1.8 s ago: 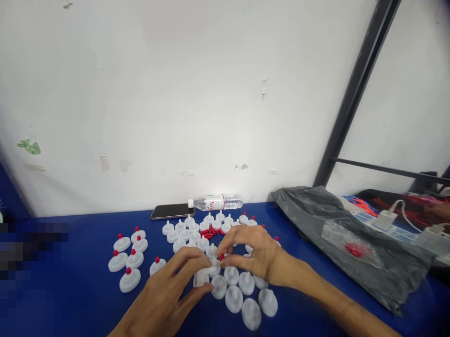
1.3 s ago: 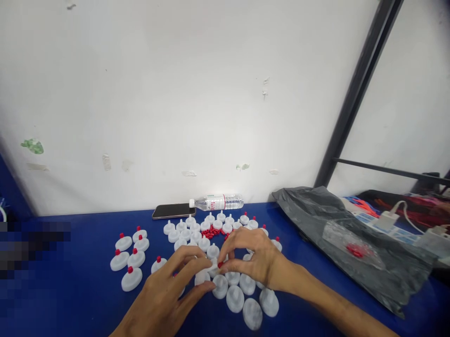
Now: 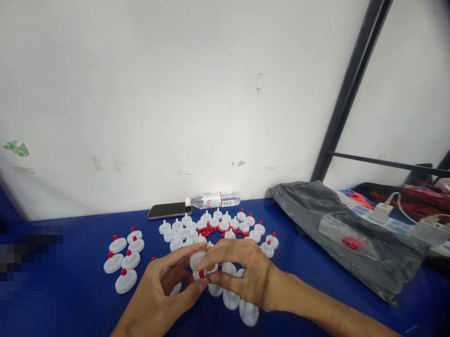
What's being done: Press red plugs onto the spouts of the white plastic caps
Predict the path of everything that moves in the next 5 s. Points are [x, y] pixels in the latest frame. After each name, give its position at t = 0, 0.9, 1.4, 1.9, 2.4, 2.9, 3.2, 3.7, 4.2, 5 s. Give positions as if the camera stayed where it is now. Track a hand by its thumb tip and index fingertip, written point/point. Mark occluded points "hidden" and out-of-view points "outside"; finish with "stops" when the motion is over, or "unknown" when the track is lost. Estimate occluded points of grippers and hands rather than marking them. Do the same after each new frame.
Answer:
white plastic spout cap: [199, 263] [258, 198] [260, 222] stops
white plastic spout cap: hidden [198, 282] [198, 282] [197, 280] [199, 279] [195, 268] [194, 267] [198, 271] [201, 271] [210, 287]
small red plug: hidden hidden hidden hidden hidden [235, 231] [221, 238] [213, 271] hidden hidden
left hand: [205, 274]/[204, 246] [191, 262]/[197, 250] [195, 273]/[207, 271] [193, 280]/[203, 274] [192, 282]/[204, 275] [190, 272]/[204, 256] [189, 271]/[203, 255] [195, 273]/[209, 260] [201, 278]/[208, 257] [209, 291]/[215, 269]
right hand: [207, 281]/[196, 273] [260, 196]/[260, 198] [255, 206]/[258, 212] unknown

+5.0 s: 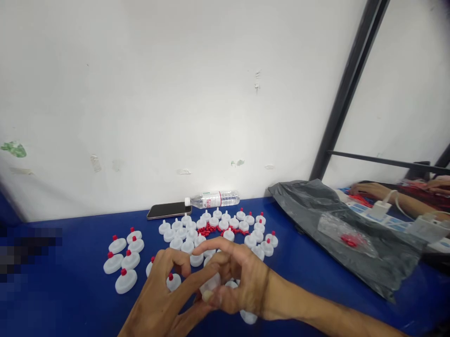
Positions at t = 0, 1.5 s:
white plastic spout cap: [210, 286] [260, 197]
left hand: [209, 290]/[215, 268] [196, 277]/[207, 282]
right hand: [202, 312]/[193, 256] [256, 194]/[257, 199]

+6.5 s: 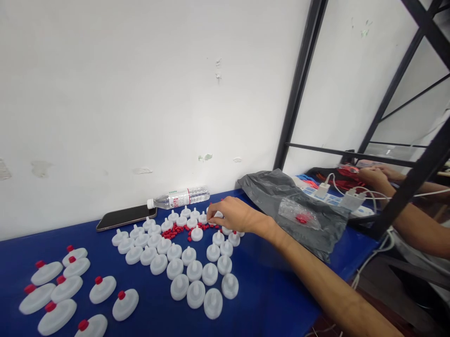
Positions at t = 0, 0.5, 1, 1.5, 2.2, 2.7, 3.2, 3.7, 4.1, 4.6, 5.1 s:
white plastic spout cap: [197, 234] [197, 234] [189, 226] [167, 259] [164, 260] [160, 270] [161, 279] [210, 198] [237, 217] hidden hidden
small red plug: hidden [195, 228] [191, 219] [184, 230] [171, 253] [187, 228] [200, 206] [212, 188] hidden hidden hidden
small red plug: hidden hidden hidden hidden hidden hidden hidden [189, 255] [189, 255] [190, 253] [180, 255]
right hand: [213, 222]/[209, 222] [195, 231]/[193, 228] [191, 221]/[190, 221] [169, 257]/[171, 250] [166, 262]/[168, 255] [153, 292]/[153, 294] [153, 311]/[152, 299] [207, 196]/[208, 195] [235, 211]/[237, 211] [198, 247]/[195, 247] [196, 241]/[193, 243]

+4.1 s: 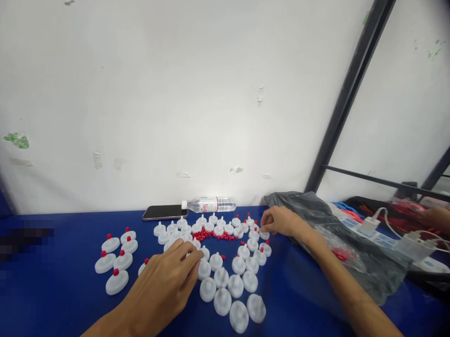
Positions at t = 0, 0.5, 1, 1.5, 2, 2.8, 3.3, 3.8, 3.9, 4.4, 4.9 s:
white plastic spout cap: [207, 289] [209, 289] [213, 284] [206, 267] [204, 259] [264, 231] [264, 234] hidden hidden hidden hidden
white plastic spout cap: [222, 301] [222, 301] [222, 301] [222, 301] [222, 301] [222, 301] [222, 301] [226, 314] [225, 315] [208, 283] [203, 275]
small red plug: [224, 257] [223, 256] [220, 255] [214, 253] [236, 240] [262, 224] hidden hidden hidden hidden hidden
small red plug: hidden hidden hidden hidden hidden hidden hidden hidden hidden [228, 228] [211, 271]
left hand: [194, 260]/[203, 261] [202, 298]/[212, 288] [204, 290]/[220, 279] [204, 268]/[210, 254] [214, 266]/[213, 246] [207, 257]/[203, 280] unknown
right hand: [263, 227]/[265, 227] [226, 253]/[223, 253] [226, 247]/[222, 248] [211, 258]/[212, 253] [205, 276]/[206, 270] [262, 225]/[263, 227] [271, 231]/[269, 231] [244, 239]/[243, 241] [244, 240]/[244, 242] [231, 230]/[224, 225] [208, 280]/[205, 276]

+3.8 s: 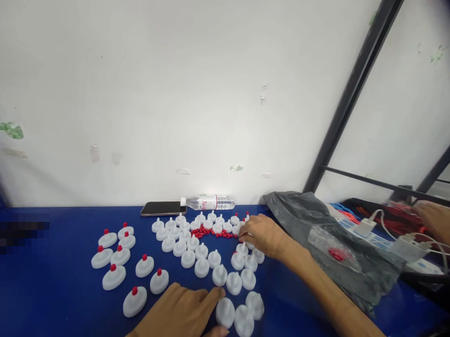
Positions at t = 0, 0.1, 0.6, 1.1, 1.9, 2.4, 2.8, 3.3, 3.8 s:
white plastic spout cap: [225, 312] [223, 312] [206, 281] [201, 273] [208, 266] [212, 270] [218, 264] [208, 272] [248, 204]
small red plug: hidden hidden [227, 226] [210, 268] hidden hidden hidden hidden hidden
left hand: [216, 323]/[222, 292] [213, 320]/[221, 295] [203, 295]/[208, 281] [208, 283]/[206, 273] [218, 284]/[209, 262] [218, 288]/[208, 267] [220, 278]/[222, 254] [225, 292]/[221, 290] [217, 263]/[216, 273]
right hand: [242, 237]/[242, 239] [243, 238]/[242, 240] [231, 228]/[224, 223] [208, 277]/[204, 273] [210, 282]/[204, 279] [212, 285]/[204, 284] [215, 273]/[206, 278] [213, 283]/[206, 285] [250, 205]/[249, 202]

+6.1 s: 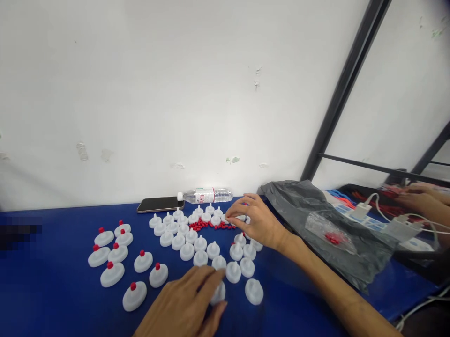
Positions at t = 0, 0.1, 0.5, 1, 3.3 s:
white plastic spout cap: [218, 293] [208, 273] [197, 251] [196, 251] [233, 227]
small red plug: [228, 220] [222, 223] [208, 243] hidden [239, 223]
left hand: [218, 303]/[232, 275] [208, 277]/[224, 248] [203, 255]/[206, 237] [208, 252]/[208, 233] [213, 279]/[217, 239]
right hand: [228, 220]/[226, 219] [224, 224]/[221, 222] [211, 245]/[208, 245] [210, 259]/[202, 257] [239, 226]/[239, 225]

